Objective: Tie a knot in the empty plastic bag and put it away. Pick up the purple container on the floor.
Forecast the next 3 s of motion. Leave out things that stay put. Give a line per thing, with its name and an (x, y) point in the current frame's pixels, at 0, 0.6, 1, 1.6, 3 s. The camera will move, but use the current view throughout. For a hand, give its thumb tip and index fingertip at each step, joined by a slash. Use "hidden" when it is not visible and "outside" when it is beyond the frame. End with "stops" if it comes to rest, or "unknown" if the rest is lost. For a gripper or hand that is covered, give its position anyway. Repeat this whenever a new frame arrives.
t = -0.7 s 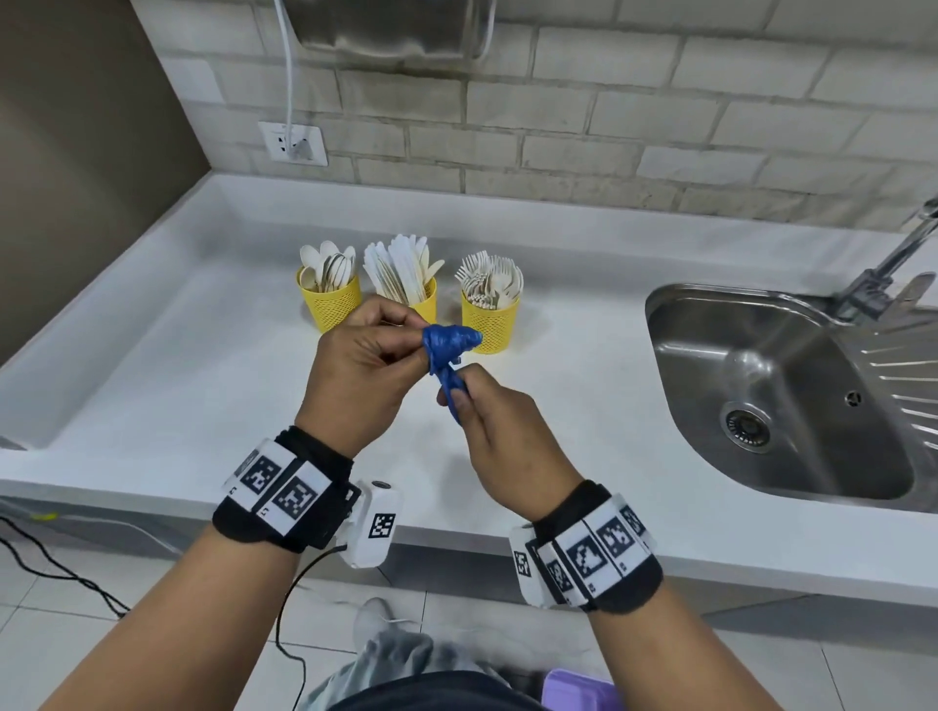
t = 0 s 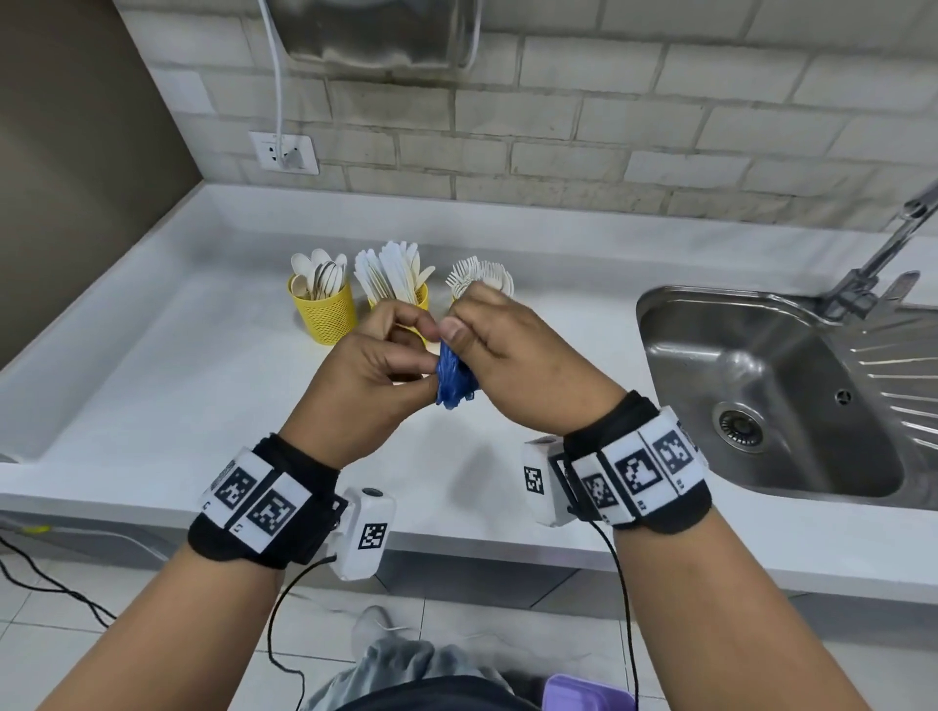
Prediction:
blue plastic bag: (454, 375) (456, 407) (468, 393) (477, 387) hidden
left hand: (460, 384)/(469, 382) (450, 385)/(445, 412) (462, 381)/(477, 389) (467, 380)/(473, 356) (406, 509)/(413, 484)
right hand: (448, 317)/(464, 355) (437, 342)/(438, 389) (464, 329)/(468, 378) (481, 335)/(468, 369) (509, 357)/(494, 371)

